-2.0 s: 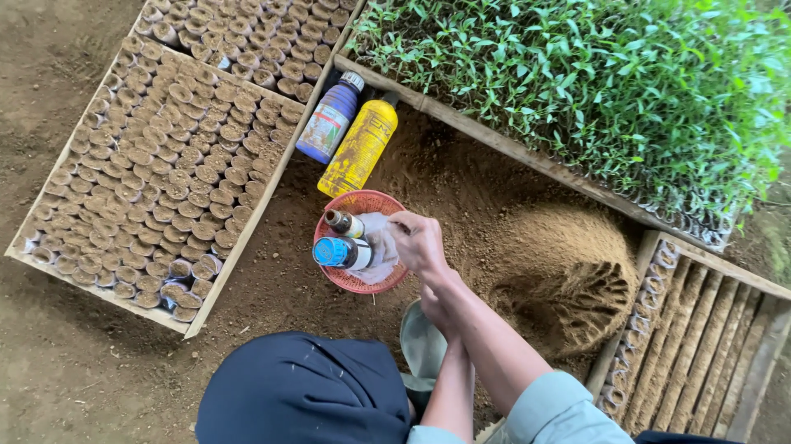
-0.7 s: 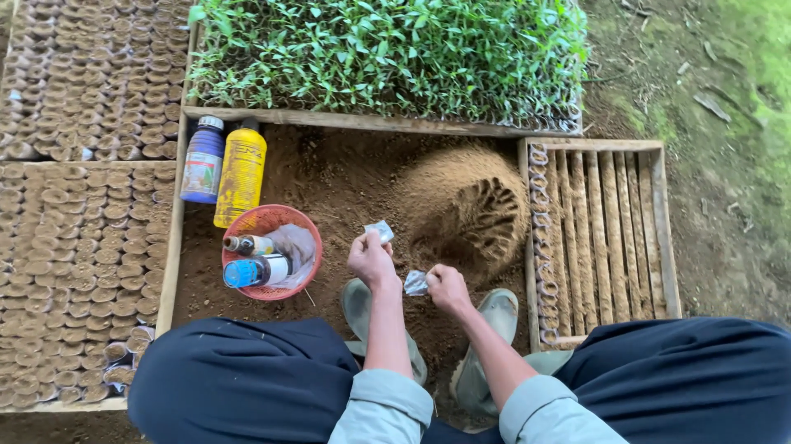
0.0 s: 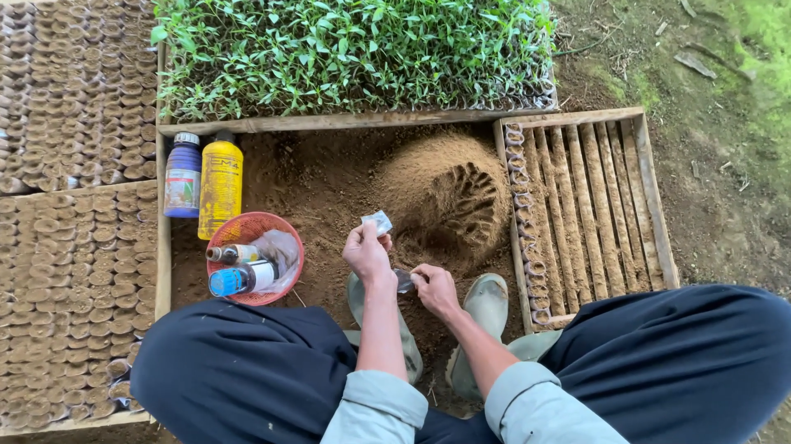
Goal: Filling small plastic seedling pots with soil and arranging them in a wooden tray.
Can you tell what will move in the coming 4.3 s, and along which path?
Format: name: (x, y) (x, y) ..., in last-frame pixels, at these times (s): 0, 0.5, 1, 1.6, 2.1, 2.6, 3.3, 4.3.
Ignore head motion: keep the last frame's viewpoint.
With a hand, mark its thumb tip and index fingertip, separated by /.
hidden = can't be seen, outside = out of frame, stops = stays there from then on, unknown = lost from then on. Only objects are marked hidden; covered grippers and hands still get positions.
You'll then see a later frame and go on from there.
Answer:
small clear plastic seedling pot: (377, 222) (412, 235) (449, 241) (463, 229) (457, 222) (453, 222) (447, 223) (452, 233)
left hand: (368, 223)/(374, 226) (407, 234)/(409, 234) (448, 237)/(449, 239) (455, 246)/(457, 234) (464, 232)/(447, 215) (461, 226)/(458, 240) (441, 227)/(442, 230) (450, 236)/(447, 229)
right hand: (413, 278)/(409, 277) (438, 249)/(434, 265) (461, 234)/(455, 239) (479, 229)/(476, 235) (468, 223)/(466, 226) (456, 227)/(461, 225) (456, 234)/(459, 227) (463, 232)/(462, 227)

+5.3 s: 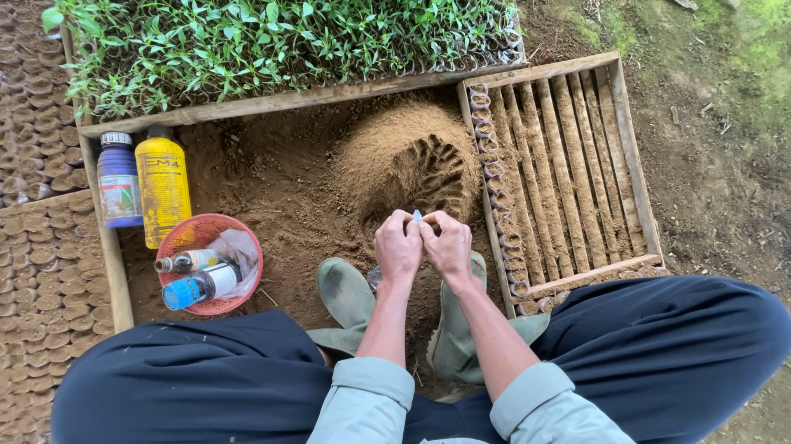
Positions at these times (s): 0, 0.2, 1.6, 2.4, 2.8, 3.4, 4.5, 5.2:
small clear plastic seedling pot: (417, 218) (418, 224) (404, 215) (404, 213) (405, 213) (404, 213) (405, 220) (391, 219)
left hand: (414, 225)/(416, 225) (413, 231)/(414, 230) (402, 219)/(403, 223) (405, 217)/(405, 222) (406, 216)/(407, 222) (405, 216)/(407, 219) (392, 211)/(399, 205) (371, 212)/(382, 204)
right hand: (421, 226)/(418, 223) (423, 228)/(421, 227) (419, 205)/(416, 199) (418, 212)/(412, 204) (417, 211)/(411, 201) (414, 215)/(417, 217) (415, 224)/(409, 212) (436, 233)/(455, 231)

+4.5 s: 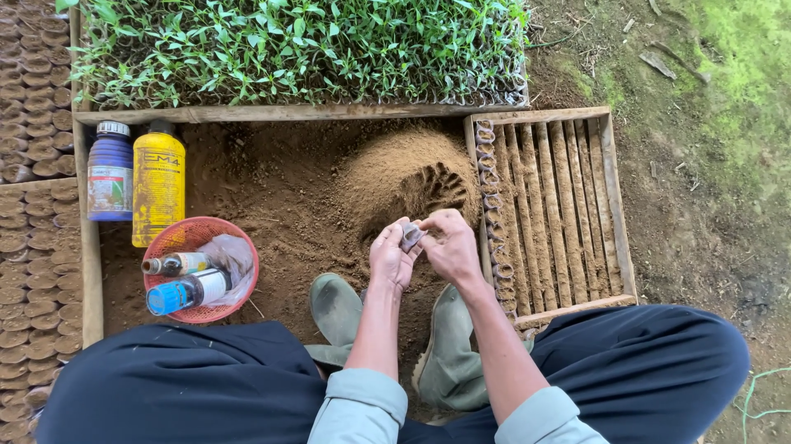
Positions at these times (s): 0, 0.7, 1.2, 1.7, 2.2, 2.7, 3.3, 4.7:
left hand: (396, 225)/(403, 219) (377, 223)/(387, 216) (378, 222)/(385, 215) (384, 222)/(391, 218) (389, 225)/(394, 221) (387, 221)/(392, 218) (395, 225)/(399, 224) (396, 226)/(401, 224)
right hand: (423, 240)/(419, 228) (434, 250)/(452, 250) (428, 240)/(429, 237) (408, 240)/(416, 229) (414, 226)/(417, 230) (410, 239)/(416, 235) (409, 230)/(420, 226) (410, 222)/(426, 222)

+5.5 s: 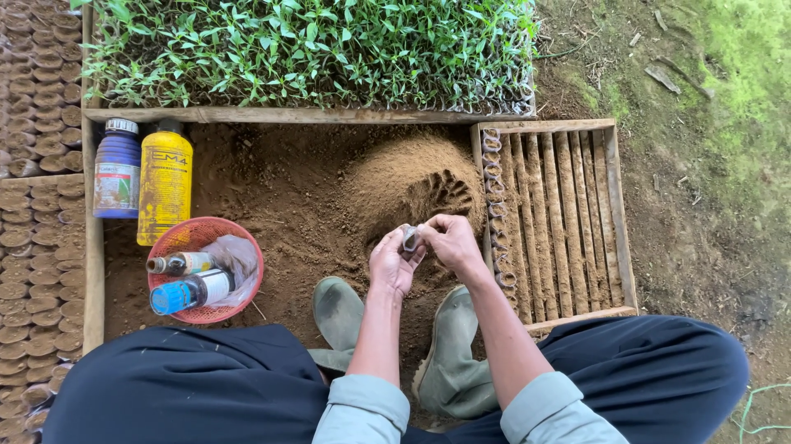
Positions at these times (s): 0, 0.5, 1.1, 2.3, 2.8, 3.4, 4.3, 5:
right hand: (417, 233)/(417, 240) (421, 241)/(426, 236) (428, 224)/(431, 226) (435, 230)/(423, 215) (420, 242)/(413, 231) (435, 235)/(434, 230) (439, 238)/(437, 234) (427, 223)/(420, 214)

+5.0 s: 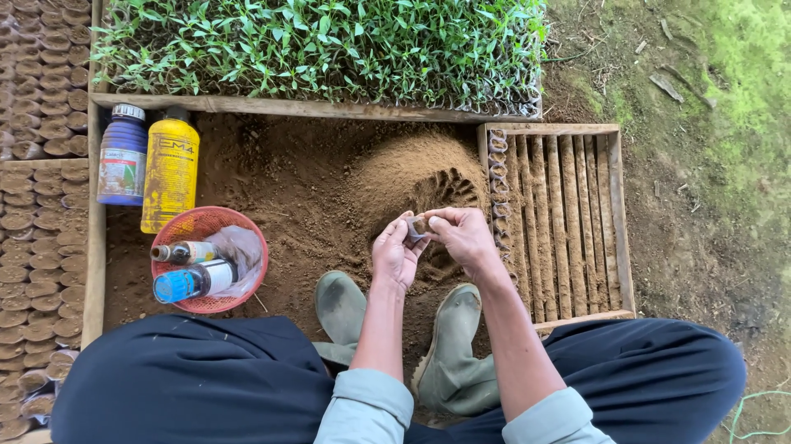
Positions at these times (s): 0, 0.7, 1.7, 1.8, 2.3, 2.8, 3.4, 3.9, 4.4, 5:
right hand: (434, 222)/(426, 213) (439, 237)/(436, 236) (438, 225)/(434, 217) (432, 222)/(426, 213) (425, 231)/(410, 218) (419, 256)/(433, 264) (434, 241)/(432, 235) (425, 224)/(420, 215) (425, 223)/(418, 210) (416, 221)/(427, 209)

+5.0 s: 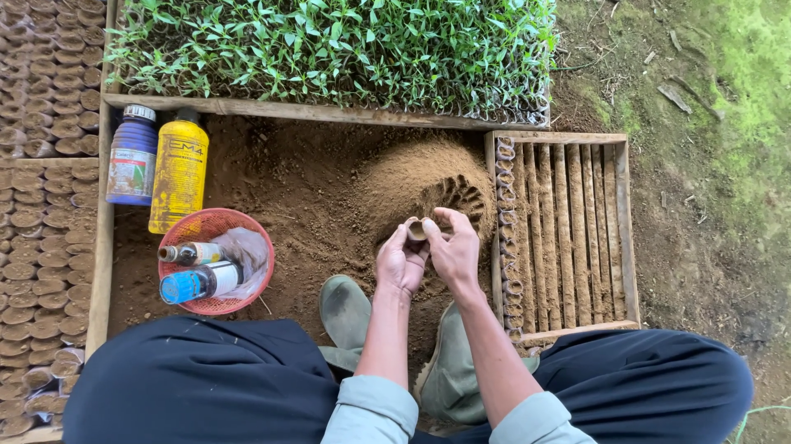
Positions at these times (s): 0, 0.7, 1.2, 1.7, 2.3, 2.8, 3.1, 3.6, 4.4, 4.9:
right hand: (425, 223)/(436, 211) (444, 232)/(444, 230) (415, 270)/(425, 264) (442, 248)/(445, 238) (433, 231)/(417, 221) (414, 269)/(431, 268) (411, 278)/(416, 279) (441, 232)/(441, 220) (429, 225)/(438, 216) (418, 233)/(431, 221)

